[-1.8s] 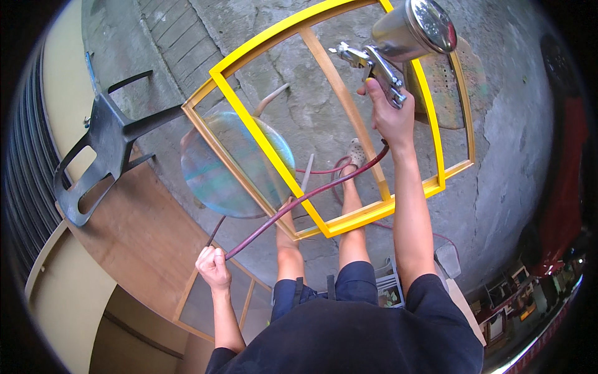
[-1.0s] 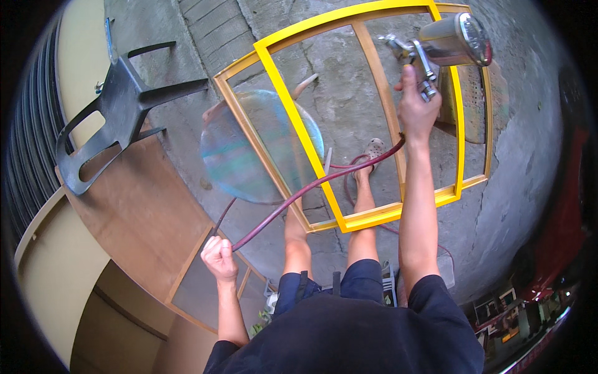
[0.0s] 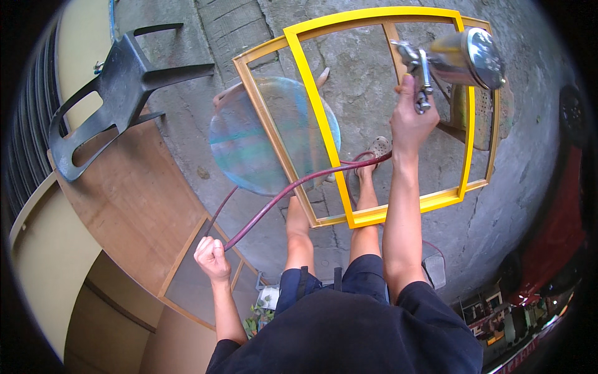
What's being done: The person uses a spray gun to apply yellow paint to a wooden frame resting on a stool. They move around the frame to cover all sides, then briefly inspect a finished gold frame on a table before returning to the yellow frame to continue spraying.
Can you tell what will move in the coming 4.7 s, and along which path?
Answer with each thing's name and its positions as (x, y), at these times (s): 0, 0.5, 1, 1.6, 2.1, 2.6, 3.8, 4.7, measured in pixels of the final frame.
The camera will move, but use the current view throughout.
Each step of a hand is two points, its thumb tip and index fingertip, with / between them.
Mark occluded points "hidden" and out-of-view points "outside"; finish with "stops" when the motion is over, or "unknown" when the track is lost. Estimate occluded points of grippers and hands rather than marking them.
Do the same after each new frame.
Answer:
silver spray gun with paint cup: (443, 64) (354, 64) (433, 49) (513, 70) (397, 52) (385, 240) outside outside
red air hose: (301, 181) (281, 199) (321, 177) (373, 157) (301, 192) (280, 233) (262, 236) (176, 234)
left hand: (218, 241)/(217, 252) (199, 240)/(202, 253) (231, 231)/(229, 244) (280, 220)/(273, 235) (223, 234)/(220, 246) (210, 221)/(197, 221) (173, 206)/(176, 197) (98, 176)/(97, 170)
right hand: (402, 78)/(398, 86) (330, 108)/(337, 108) (405, 68)/(404, 72) (488, 62)/(480, 68) (374, 89)/(373, 95) (324, 268)/(337, 244) outside (216, 373)/(217, 365)

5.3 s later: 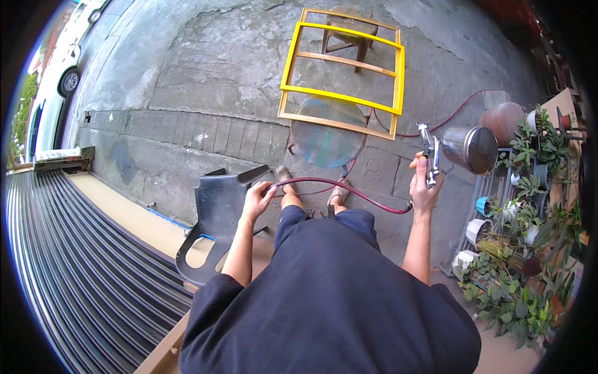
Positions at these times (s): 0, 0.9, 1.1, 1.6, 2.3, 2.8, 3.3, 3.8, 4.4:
silver spray gun with paint cup: (452, 150) (398, 167) (398, 163) (392, 170) (385, 173) (417, 173) (409, 163) (411, 159) (418, 155)
red air hose: (338, 184) (301, 181) (302, 175) (305, 167) (293, 155) (325, 159) (320, 159) (323, 154) (330, 151)
left hand: (273, 188)/(271, 187) (250, 151)/(245, 161) (252, 143)/(247, 152) (262, 139)/(254, 147) (250, 121)/(253, 124) (278, 130)/(287, 129) stops
right hand: (420, 161)/(416, 160) (366, 164)/(366, 166) (372, 160)/(370, 162) (371, 163)/(369, 165) (367, 163)/(366, 164) (402, 165)/(400, 165) (393, 155)/(388, 158) (394, 153)/(387, 156) (404, 148)/(395, 154)

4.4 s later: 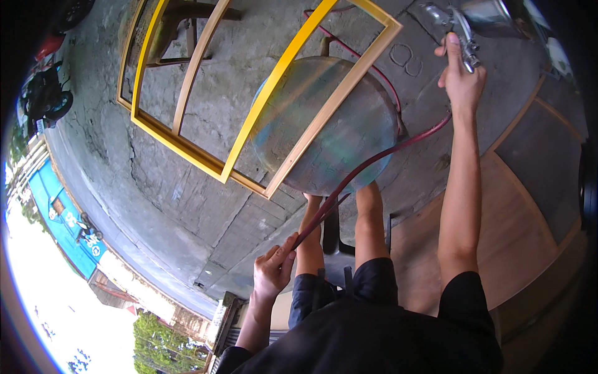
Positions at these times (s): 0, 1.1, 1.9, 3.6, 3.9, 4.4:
silver spray gun with paint cup: (475, 22) (289, 174) (282, 157) (364, 48) (384, 23) (447, 14)
red air hose: (363, 166) (284, 256) (271, 250) (314, 203) (334, 177) (349, 140)
left hand: (291, 252)/(292, 235) (246, 295)/(245, 287) (242, 292)/(238, 283) (260, 275)/(257, 261) (272, 263)/(269, 246) (286, 257)/(284, 238)
right hand: (446, 36)/(438, 53) (283, 212)/(292, 211) (275, 194)/(283, 188) (347, 82)/(352, 88) (371, 48)/(374, 55) (425, 1)/(419, 20)

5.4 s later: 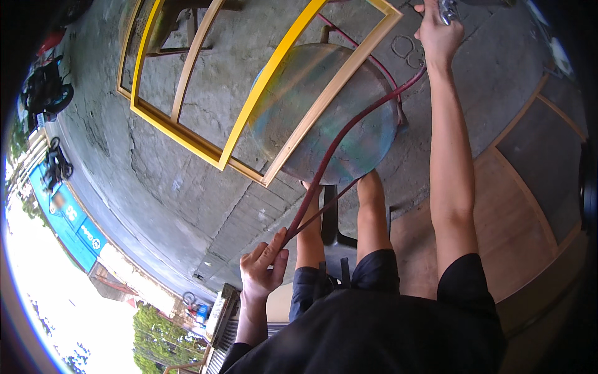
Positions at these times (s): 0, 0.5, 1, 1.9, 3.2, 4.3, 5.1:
silver spray gun with paint cup: (448, 9) (355, 81) (283, 160) (320, 138) (366, 41) (385, 22) (361, 45)
red air hose: (342, 135) (293, 215) (266, 248) (251, 234) (297, 198) (326, 185) (294, 204)
left hand: (283, 249)/(281, 229) (244, 272)/(241, 261) (230, 285)/(226, 277) (229, 283)/(224, 275) (239, 263)/(236, 251) (254, 244)/(251, 228) (240, 256)/(237, 242)
right hand: outside/(420, 10) (333, 119)/(338, 120) (275, 193)/(285, 194) (290, 161)/(297, 162) (343, 75)/(350, 83) (371, 72)/(378, 82) (344, 90)/(353, 102)

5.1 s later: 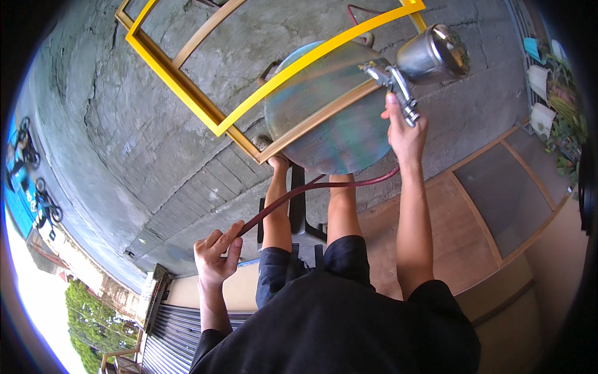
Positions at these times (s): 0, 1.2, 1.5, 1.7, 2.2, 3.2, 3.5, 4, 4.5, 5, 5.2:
silver spray gun with paint cup: (415, 69) (267, 173) (377, 238) (429, 297) (452, 346) outside outside (158, 6) outside outside hidden
red air hose: (310, 186) (242, 233) (263, 248) (274, 243) (285, 249) (244, 152) (210, 161) (208, 169) (225, 112) (263, 71) (289, 50)
left hand: (238, 237)/(238, 221) (201, 251)/(198, 242) (202, 239)/(199, 231) (198, 233)/(199, 225) (206, 237)/(208, 225) (191, 275)/(204, 262) (165, 269)/(177, 257) (156, 262)/(168, 251) (155, 241)/(173, 221) (183, 208)/(204, 183) (209, 187)/(232, 165)
right hand: (388, 97)/(385, 108) (252, 212)/(259, 203) (326, 262)/(327, 247) (369, 301)/(371, 274) (380, 348)/(383, 321) outside (182, 14)/(194, 22) (147, 45)/(161, 45) outside outside outside

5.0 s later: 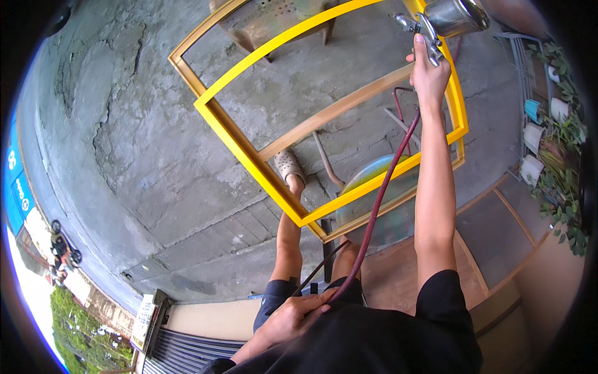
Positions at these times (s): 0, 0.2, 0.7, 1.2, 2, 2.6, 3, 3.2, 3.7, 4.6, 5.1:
silver spray gun with paint cup: (439, 24) (456, 18) (459, 27) (459, 24) (370, 48) (243, 94) (463, 223) (516, 272) (491, 336) (471, 346) (512, 309)
red air hose: (376, 211) (394, 196) (386, 192) (393, 188) (336, 237) (311, 258) (363, 292) (398, 298) (393, 278) (396, 279) (415, 252)
left hand: (328, 309)/(336, 290) (348, 295)/(354, 277) (339, 294)/(344, 281) (352, 293)/(357, 274) (299, 320)/(305, 308) (284, 321)/(291, 310) (313, 318)/(319, 307) (328, 315)/(336, 303) (337, 277)/(331, 268) (377, 248)/(357, 245) (365, 260)/(349, 260)
right hand: (415, 37)/(411, 53) (433, 28)/(429, 43) (434, 34)/(424, 52) (436, 26)/(431, 47) (341, 88)/(344, 98) (241, 147)/(256, 146) (417, 273)/(424, 249) (479, 296)/(476, 282) (481, 337)/(479, 329) (462, 344)/(463, 338) (496, 317)/(496, 305)

